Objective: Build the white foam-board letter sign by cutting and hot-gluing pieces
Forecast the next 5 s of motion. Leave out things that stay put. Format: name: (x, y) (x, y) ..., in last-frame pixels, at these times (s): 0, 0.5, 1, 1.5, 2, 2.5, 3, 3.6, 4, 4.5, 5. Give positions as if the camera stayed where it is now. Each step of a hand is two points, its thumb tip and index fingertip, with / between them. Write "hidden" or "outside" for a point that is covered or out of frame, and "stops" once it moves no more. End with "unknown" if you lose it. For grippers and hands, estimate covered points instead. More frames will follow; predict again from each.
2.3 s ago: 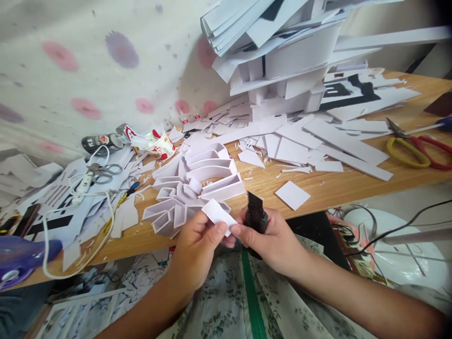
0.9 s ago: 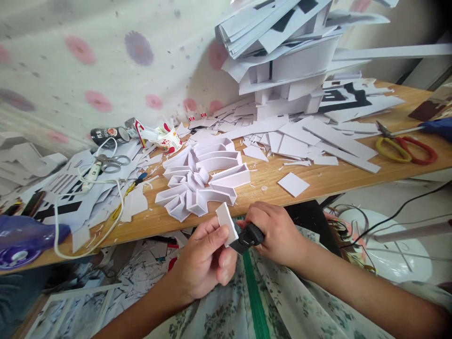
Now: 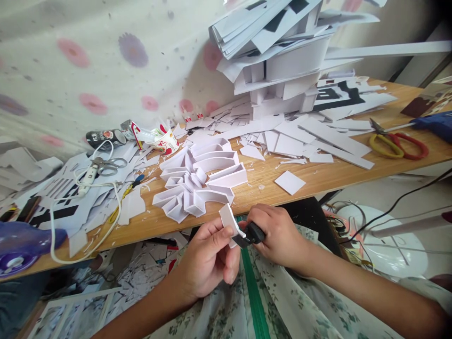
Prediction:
small white foam-board strip: (230, 224) (233, 233) (236, 232) (236, 234) (241, 244) (234, 239) (236, 242) (226, 245) (209, 242) (220, 246) (229, 249)
black utility knife: (251, 234) (252, 234) (254, 231) (253, 235) (255, 227) (265, 216) (257, 216) (255, 219) (238, 242) (241, 240) (246, 232)
left hand: (233, 226)/(234, 242) (234, 235)/(239, 246) (237, 238)/(240, 250) (237, 237)/(243, 249) (242, 246)/(245, 260) (239, 242)/(243, 254) (230, 236)/(239, 244) (227, 238)/(225, 242) (211, 234)/(211, 240) (218, 238)/(219, 244) (224, 241)/(226, 244)
right hand: (244, 223)/(253, 234) (244, 221)/(253, 234) (248, 217)/(254, 228) (245, 225)/(255, 237) (248, 216)/(255, 228) (245, 214)/(249, 222) (237, 222)/(238, 225) (229, 226)/(227, 226) (234, 238)/(228, 238) (237, 231)/(234, 233) (241, 226)/(239, 228)

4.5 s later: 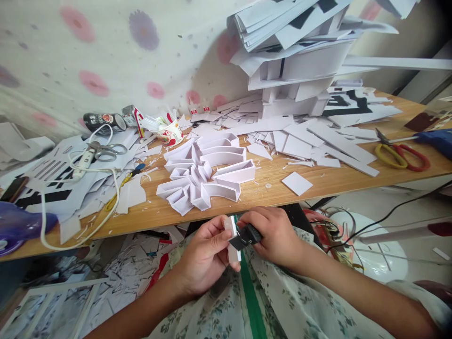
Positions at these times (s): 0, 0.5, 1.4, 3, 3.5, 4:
small white foam-board strip: (233, 239) (242, 243) (242, 236) hidden (244, 226) (239, 209)
black utility knife: (247, 235) (251, 228) (259, 213) (273, 159) stops
blue hot glue gun: (438, 141) (438, 141) (438, 141) (438, 141) (428, 143) (412, 145)
left hand: (232, 231)/(230, 238) (239, 235)/(238, 238) (246, 228)/(244, 233) unknown
right hand: (247, 226)/(243, 228) (251, 221)/(248, 223) (241, 217)/(249, 225) (377, 129)/(380, 125) unknown

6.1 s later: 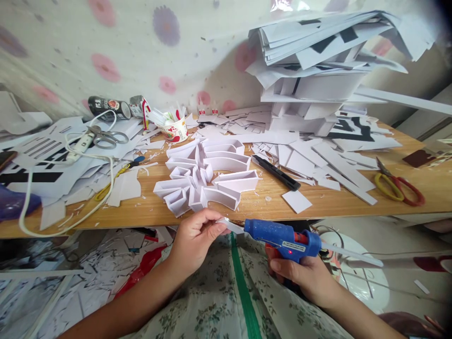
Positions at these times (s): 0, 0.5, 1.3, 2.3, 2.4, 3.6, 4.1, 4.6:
small white foam-board strip: (230, 226) (228, 224) (221, 217) (214, 212) (215, 211) (222, 206) stops
blue hot glue gun: (284, 240) (286, 241) (290, 241) (290, 237) (289, 236) (280, 243) (273, 244) (281, 242)
left hand: (225, 223)/(224, 223) (223, 222)/(221, 222) (213, 216)/(210, 213) (206, 210)/(202, 210) (207, 209)/(203, 210) (213, 211)/(210, 210) (216, 210)/(214, 209) (215, 212)/(212, 213)
right hand: (269, 260)/(273, 264) (272, 261)/(277, 265) (275, 262)/(278, 265) (271, 256)/(270, 259) (271, 255)/(271, 260) (264, 258)/(261, 255) (258, 253)/(264, 263) (263, 249)/(266, 261)

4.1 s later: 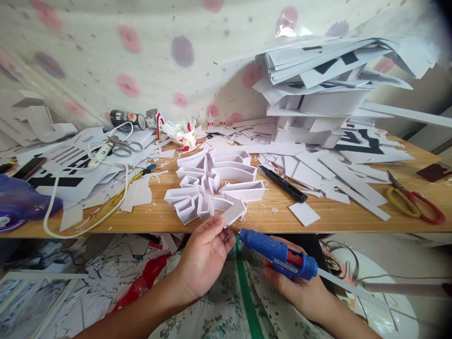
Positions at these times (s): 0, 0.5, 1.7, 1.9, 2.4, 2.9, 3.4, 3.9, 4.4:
small white foam-board strip: (233, 213) (232, 213) (237, 225) (237, 225) (233, 221) (223, 217) (237, 196) (252, 204) (248, 203)
blue hot glue gun: (280, 256) (288, 253) (307, 253) (307, 253) (307, 256) (318, 239) (327, 226) (319, 223) (318, 223)
left hand: (224, 219)/(222, 218) (223, 220)/(220, 221) (227, 228)/(225, 226) (227, 228)/(225, 226) (221, 222)/(220, 221) (211, 218)/(210, 218) (229, 190)/(222, 196) (247, 197)/(242, 203) (243, 193)/(236, 198)
right hand: (265, 264)/(272, 275) (270, 261)/(274, 274) (284, 262)/(281, 264) (284, 263)/(283, 265) (284, 266)/(283, 265) unknown

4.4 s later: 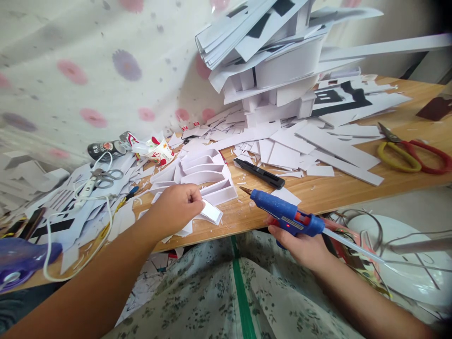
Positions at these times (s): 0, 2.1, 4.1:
small white foam-board strip: (210, 212) (207, 212) (189, 193)
left hand: (202, 203)/(196, 210) (197, 205)/(193, 216) (173, 197)/(173, 200)
right hand: (272, 224)/(274, 229) (268, 229)/(271, 232) (393, 149)/(379, 150)

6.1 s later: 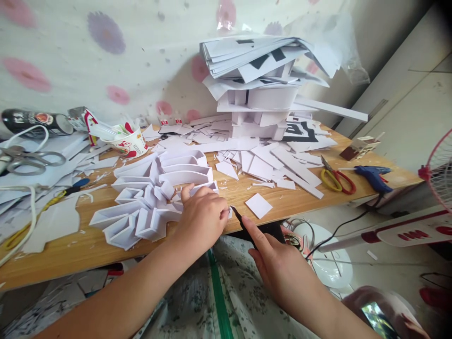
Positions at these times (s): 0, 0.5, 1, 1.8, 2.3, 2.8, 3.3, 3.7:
black utility knife: (246, 227) (243, 226) (241, 223) (237, 221) (236, 224) (235, 226) (236, 230) (264, 265)
right hand: (258, 249)/(245, 219) (257, 251)/(241, 221) (255, 253)/(242, 220) (245, 251)/(239, 222) (245, 254)/(239, 226) (248, 260)/(237, 230) (255, 259)/(237, 228) (252, 251)/(242, 223)

